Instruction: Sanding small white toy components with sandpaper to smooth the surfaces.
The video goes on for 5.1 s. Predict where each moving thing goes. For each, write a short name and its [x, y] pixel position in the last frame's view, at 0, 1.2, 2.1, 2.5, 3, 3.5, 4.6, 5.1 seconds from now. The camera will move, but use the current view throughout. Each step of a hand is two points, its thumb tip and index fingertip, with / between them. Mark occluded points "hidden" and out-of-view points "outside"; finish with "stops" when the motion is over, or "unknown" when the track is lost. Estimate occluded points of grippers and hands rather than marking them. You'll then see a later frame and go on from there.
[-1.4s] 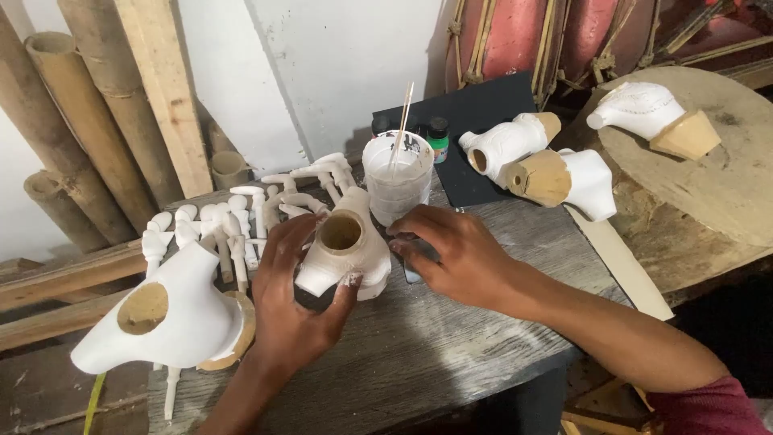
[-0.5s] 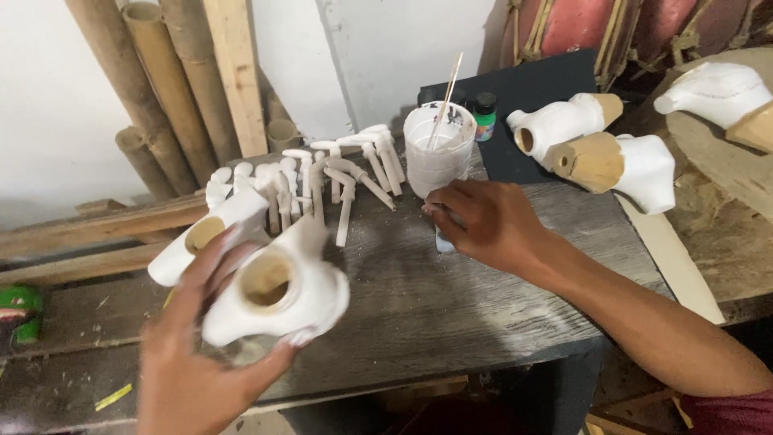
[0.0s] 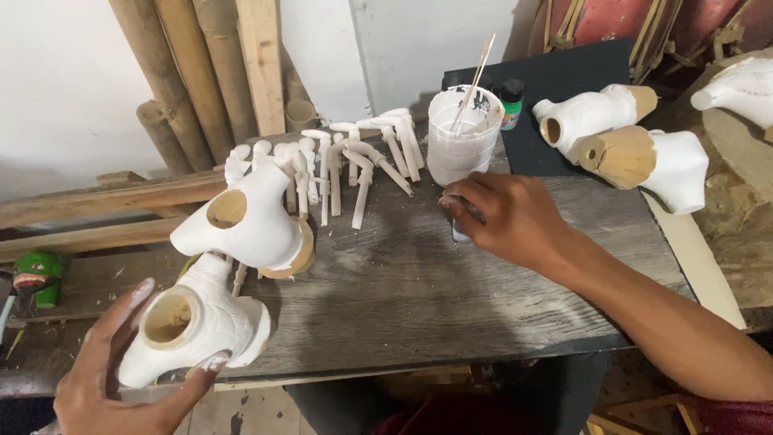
white carved puppet torso with raised collar: [199, 326] [190, 325] [204, 320] [199, 324] [213, 348] [229, 311] [247, 309] [247, 309]
smooth broad white puppet torso with wooden base: [245, 222] [245, 222] [245, 222] [245, 222] [245, 222] [245, 222] [245, 222] [265, 225]
left hand: [214, 357]/[145, 289] [207, 356]/[148, 298] [215, 364]/[160, 292] [209, 364]/[150, 294] [206, 385]/[165, 316] [203, 320]/[180, 299] [183, 308]/[145, 258] [281, 277]/[236, 180]

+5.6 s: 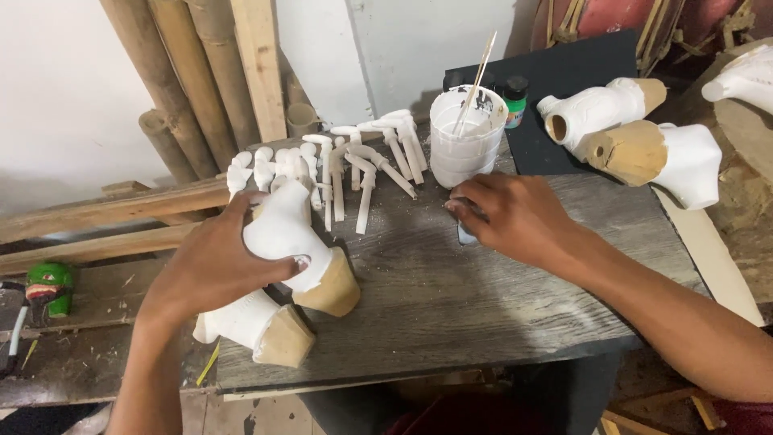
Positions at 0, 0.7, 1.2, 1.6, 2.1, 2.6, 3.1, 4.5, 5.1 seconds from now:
smooth broad white puppet torso with wooden base: [290, 245] [280, 236] [278, 234] [265, 242] stops
left hand: [299, 268]/[260, 194] [274, 239]/[260, 193] [269, 244]/[254, 191] [287, 212]/[259, 144] [450, 241]/[455, 183] [469, 262]/[475, 210] [478, 254]/[482, 219] [436, 199]/[444, 150] [444, 204]/[454, 164]
right hand: [454, 206]/[457, 200] [452, 207]/[456, 200] [453, 208]/[456, 199] [450, 207]/[453, 204] [459, 194]/[463, 192] [456, 196]/[465, 198] [465, 198]/[466, 192] [466, 196]/[467, 194] [545, 160]/[536, 161]

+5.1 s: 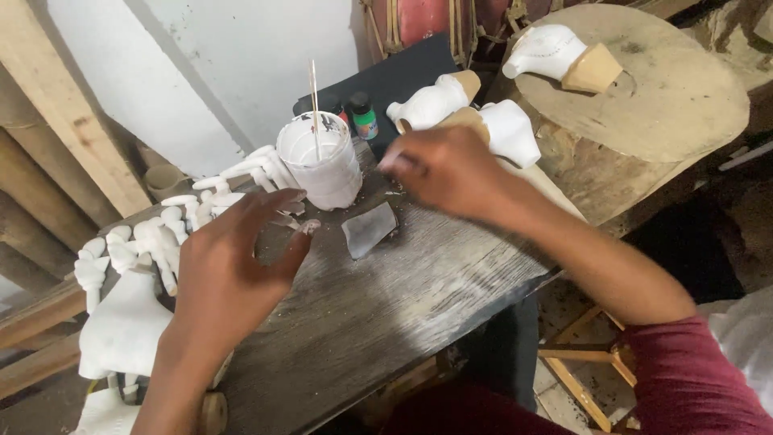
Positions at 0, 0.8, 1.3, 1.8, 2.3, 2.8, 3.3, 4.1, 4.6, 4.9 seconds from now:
smooth white puppet torso with wooden base: [498, 132] [487, 134] [486, 143] [343, 241] [305, 237] [304, 238] [296, 238] [284, 230] [285, 226] [292, 230]
small gray piece of sandpaper: [370, 230] [370, 230] [370, 230] [370, 230] [370, 230] [370, 230] [355, 241] [346, 216] [321, 201] [305, 196]
left hand: [304, 234]/[299, 195] [305, 242]/[297, 201] [302, 241]/[293, 202] [264, 236]/[288, 190] [300, 269]/[279, 204] [314, 279]/[286, 199] [304, 258]/[269, 201] [303, 254]/[251, 175] [259, 223]/[248, 170] [245, 223]/[262, 173]
right hand: [392, 164]/[384, 168] [466, 164]/[440, 119] [472, 172]/[443, 112] [354, 300]/[302, 334] [339, 326]/[300, 337] [381, 246]/[365, 213] [384, 248]/[364, 220] [349, 220]/[343, 223] [328, 214]/[328, 202] [310, 211]/[333, 204]

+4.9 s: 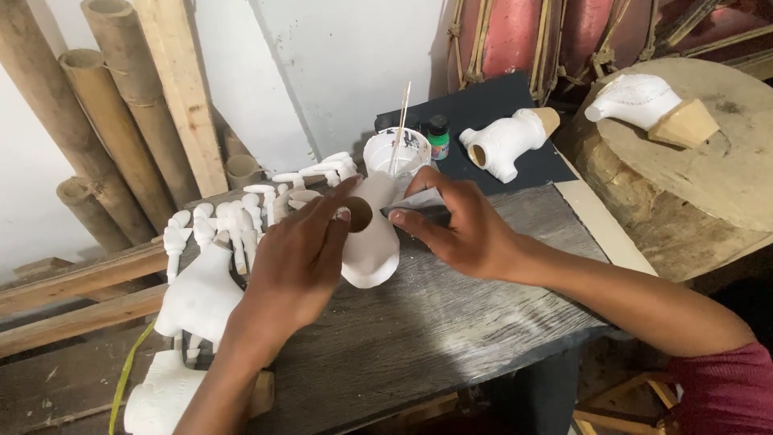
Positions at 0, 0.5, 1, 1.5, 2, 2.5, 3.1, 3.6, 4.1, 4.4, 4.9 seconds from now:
small gray piece of sandpaper: [418, 203] [408, 221] [403, 231] [397, 250] [394, 236] [389, 220] [383, 239] [391, 234] [387, 220] [386, 231] [382, 233]
left hand: [339, 219]/[356, 177] [351, 218]/[355, 192] [344, 216]/[351, 186] [342, 222]/[353, 188] [337, 219]/[351, 184] [334, 221]/[351, 186] [339, 218]/[348, 189] [340, 223]/[350, 192] [339, 221]/[357, 194] [340, 217]/[350, 188] [340, 221]/[350, 190]
right hand: [395, 218]/[415, 215] [378, 239]/[385, 236] [378, 244]/[400, 247] [371, 256]/[395, 246] [375, 243]/[400, 238] [375, 234]/[392, 227] [368, 254]/[398, 248] [376, 240]/[395, 235] [374, 227]/[396, 223] [380, 239]/[402, 229] [370, 246]/[410, 235]

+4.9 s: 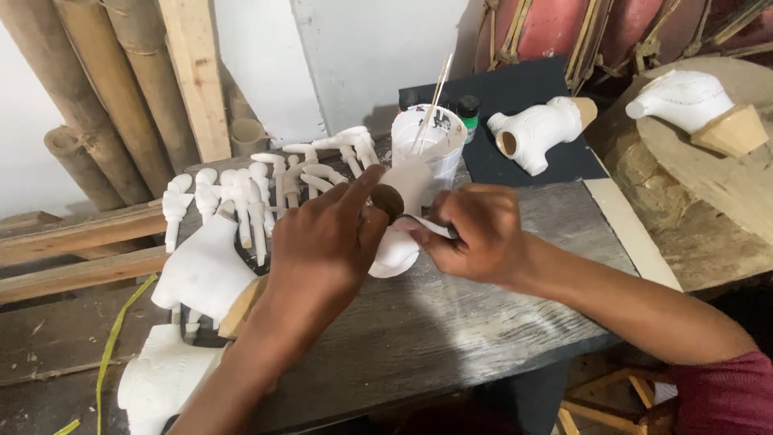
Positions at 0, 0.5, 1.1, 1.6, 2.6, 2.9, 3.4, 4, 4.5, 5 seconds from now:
small gray piece of sandpaper: [431, 227] [435, 242] [439, 224] [436, 214] [434, 245] [437, 242] [442, 243] [440, 227] [439, 211] [438, 181]
right hand: [399, 234]/[444, 226] [405, 243]/[449, 241] [407, 228]/[441, 228] [410, 214]/[424, 209] [410, 243]/[443, 250] [410, 240]/[444, 249] [414, 234]/[444, 242] [415, 226]/[446, 233] [413, 214]/[442, 219] [409, 191]/[430, 196]

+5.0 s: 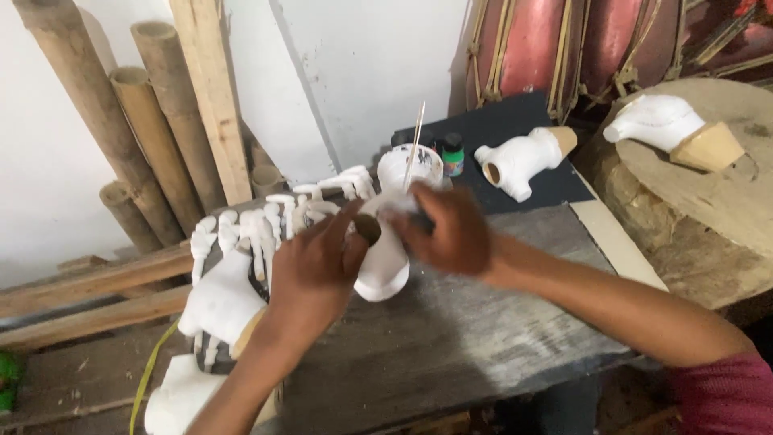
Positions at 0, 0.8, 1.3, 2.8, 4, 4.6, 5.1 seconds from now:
small gray piece of sandpaper: [409, 210] [406, 208] [416, 208] [412, 207] [406, 247] [410, 246] [403, 234]
right hand: [384, 219]/[406, 223] [383, 211]/[416, 217] [382, 226]/[414, 233] [394, 212]/[415, 220] [384, 247]/[411, 248] [384, 247]/[413, 254] [383, 234]/[408, 234]

